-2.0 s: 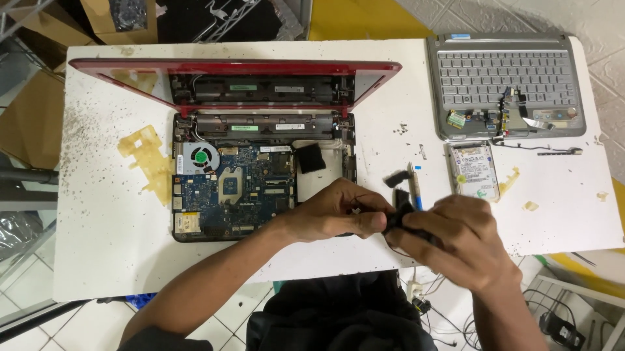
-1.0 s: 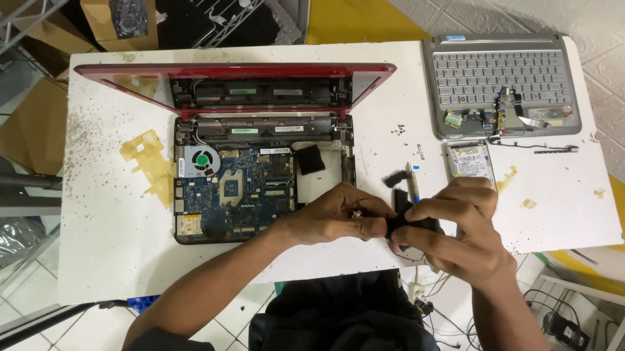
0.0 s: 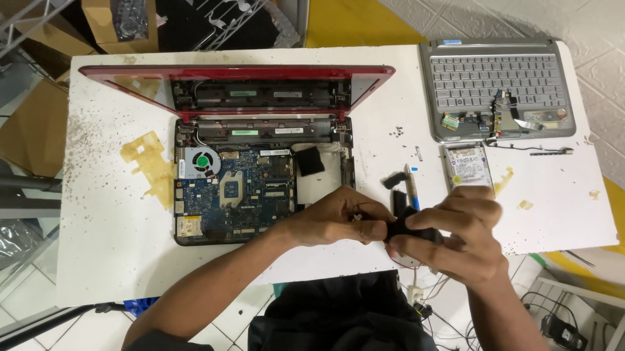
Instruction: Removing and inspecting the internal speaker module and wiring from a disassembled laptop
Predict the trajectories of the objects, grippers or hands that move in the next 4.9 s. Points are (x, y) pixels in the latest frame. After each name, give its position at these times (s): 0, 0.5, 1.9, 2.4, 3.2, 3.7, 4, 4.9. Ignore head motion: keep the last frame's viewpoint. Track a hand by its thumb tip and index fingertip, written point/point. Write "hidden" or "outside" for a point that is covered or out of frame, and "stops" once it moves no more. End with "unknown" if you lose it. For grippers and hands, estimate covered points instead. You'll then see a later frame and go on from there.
small black speaker module with wires: (389, 234) (388, 235) (386, 228) (381, 223) (389, 210) (393, 201) stops
black cloth pad: (412, 230) (413, 229) (441, 194) (420, 231) (421, 216) (442, 215) (441, 210) (441, 217)
left hand: (382, 233)/(397, 230) (383, 235)/(397, 229) (373, 240)/(407, 229) (368, 236)/(405, 218) (384, 216)/(387, 218) (383, 208)/(379, 214) (387, 210)/(377, 214) (387, 215)/(380, 217)
right hand: (387, 250)/(396, 242) (386, 246)/(400, 245) (455, 193)/(443, 190) (436, 224)/(428, 220) (403, 223)/(407, 205) (418, 210)/(426, 196) (398, 205)/(412, 196) (414, 203)/(416, 198)

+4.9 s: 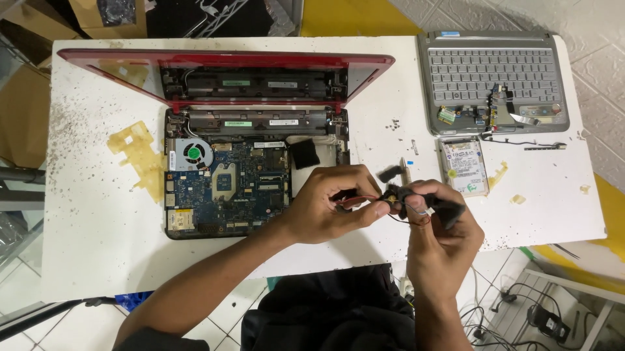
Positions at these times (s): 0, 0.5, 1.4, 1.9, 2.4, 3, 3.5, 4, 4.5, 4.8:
small black speaker module with wires: (391, 198) (385, 195) (387, 202) (381, 197) (378, 201) (413, 190) (397, 193) (381, 190) (383, 198) (377, 197)
black cloth pad: (439, 210) (424, 215) (437, 209) (426, 192) (441, 197) (468, 190) (469, 219) (413, 250) stops
left hand: (385, 207)/(377, 210) (380, 205)/(371, 206) (383, 209)/(371, 214) (377, 206)/(365, 210) (376, 207)/(366, 208) (378, 183)/(387, 177) (366, 178)/(380, 167) (378, 176)/(375, 151) (381, 190)/(401, 174) (372, 202)/(397, 170)
right hand: (412, 196)/(414, 191) (393, 200)/(400, 196) (406, 201)/(406, 197) (389, 190)/(389, 185) (428, 188)/(406, 193) (446, 174)/(440, 182) (449, 221)/(448, 218) (390, 244)/(397, 240) (391, 236)/(397, 240) (396, 236)/(401, 240)

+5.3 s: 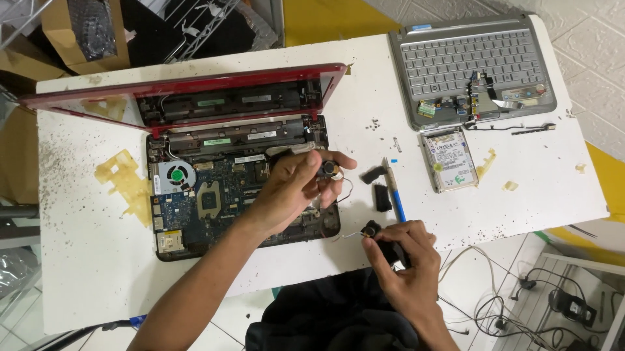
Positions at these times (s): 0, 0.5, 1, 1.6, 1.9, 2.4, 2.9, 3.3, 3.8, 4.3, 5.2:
small black speaker module with wires: (342, 195) (363, 199) (336, 191) (324, 171) (353, 190) (366, 203) (362, 206) (362, 208) (358, 212) (355, 207) (356, 203)
black cloth pad: (393, 252) (414, 236) (365, 240) (341, 242) (451, 208) (399, 220) (399, 232) (408, 208) (379, 232) (373, 223) (384, 209)
left hand: (316, 160)/(351, 169) (342, 189)/(369, 175) (328, 163)/(363, 157) (311, 154)/(344, 148) (347, 190)/(381, 186) (365, 207)/(382, 219) (353, 215)/(371, 195) (357, 218)/(375, 207) (351, 212)/(356, 224) (353, 207)/(355, 214) (352, 207)/(355, 209)
right hand: (364, 241)/(373, 245) (388, 226)/(396, 226) (332, 227)/(341, 231) (301, 248)/(308, 242) (415, 199)/(411, 201) (361, 213)/(369, 194) (351, 234)/(374, 206) (394, 210)/(405, 198) (354, 228)/(365, 203) (367, 210)/(359, 210) (383, 193)/(375, 194)

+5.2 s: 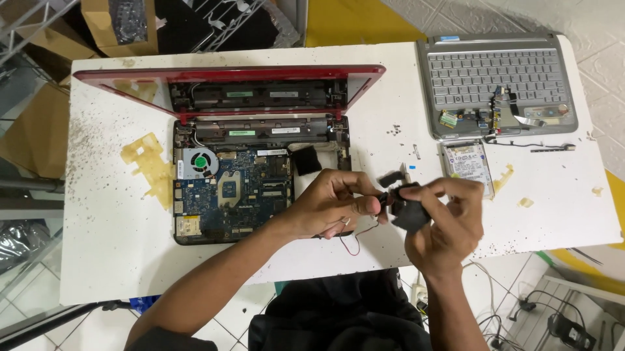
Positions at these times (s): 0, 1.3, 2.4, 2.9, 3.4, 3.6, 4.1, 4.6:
small black speaker module with wires: (382, 202) (378, 224) (389, 213) (390, 215) (391, 212) (387, 212) (385, 215) (384, 222)
black cloth pad: (409, 210) (397, 222) (435, 212) (436, 238) (420, 239) (410, 229) (414, 207) (454, 239)
left hand: (378, 205)/(380, 208) (377, 208)/(372, 229) (381, 216)/(400, 213) (384, 217)/(404, 216) (388, 221)/(402, 217) (387, 214)/(400, 209) (384, 224)/(399, 218) (377, 233)/(397, 233)
right hand: (410, 194)/(402, 195) (400, 209)/(391, 225) (399, 229)/(433, 192) (423, 228)/(427, 223) (412, 218)/(408, 215) (408, 210)/(390, 213) (425, 201)/(405, 200) (439, 241)/(429, 235)

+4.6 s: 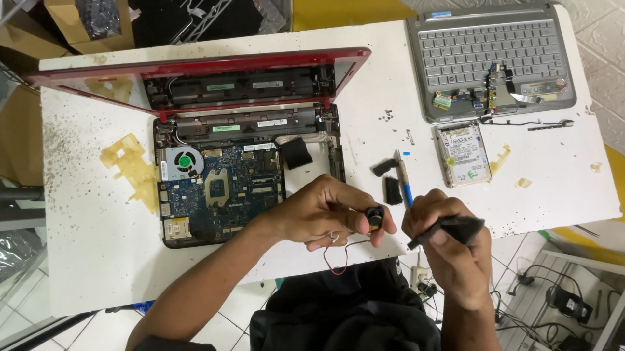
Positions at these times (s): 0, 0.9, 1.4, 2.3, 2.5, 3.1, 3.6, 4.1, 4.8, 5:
black cloth pad: (449, 231) (436, 250) (412, 252) (409, 243) (414, 239) (450, 225) (443, 239) (402, 247) (416, 253) (403, 243)
left hand: (368, 230)/(389, 228) (373, 231)/(389, 219) (374, 232)/(390, 211) (379, 227)/(382, 205) (378, 224)/(381, 205) (365, 228)/(385, 216) (370, 236)/(381, 222) (367, 239)/(372, 227) (364, 225)/(378, 207) (366, 234)/(381, 217)
right hand: (433, 235)/(422, 228) (406, 233)/(411, 221) (390, 243)/(413, 224) (389, 223)/(391, 214) (397, 231)/(393, 214) (416, 212)/(418, 197) (434, 221)/(421, 215) (384, 250)/(391, 222) (401, 242)/(408, 228) (384, 231)/(392, 225)

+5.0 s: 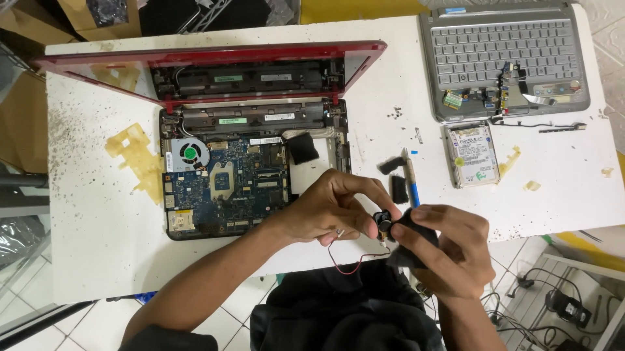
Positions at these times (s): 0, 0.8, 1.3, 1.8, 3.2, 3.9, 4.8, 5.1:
small black speaker module with wires: (383, 223) (383, 227) (385, 229) (387, 221) (402, 222) (397, 226) (395, 220) (394, 217)
black cloth pad: (412, 244) (402, 253) (401, 255) (451, 269) (442, 246) (454, 251) (447, 234) (420, 211)
left hand: (375, 233)/(391, 216) (371, 234)/(392, 220) (371, 240)/(391, 220) (377, 228)/(390, 210) (392, 241)/(397, 210) (390, 244)/(400, 212) (390, 232)/(403, 214) (389, 229)/(400, 205)
right hand: (393, 230)/(401, 225) (391, 239)/(406, 231) (391, 242)/(402, 239) (434, 232)/(440, 228) (409, 233)/(420, 213) (417, 240)/(424, 230) (410, 230)/(404, 239) (401, 222)/(401, 225)

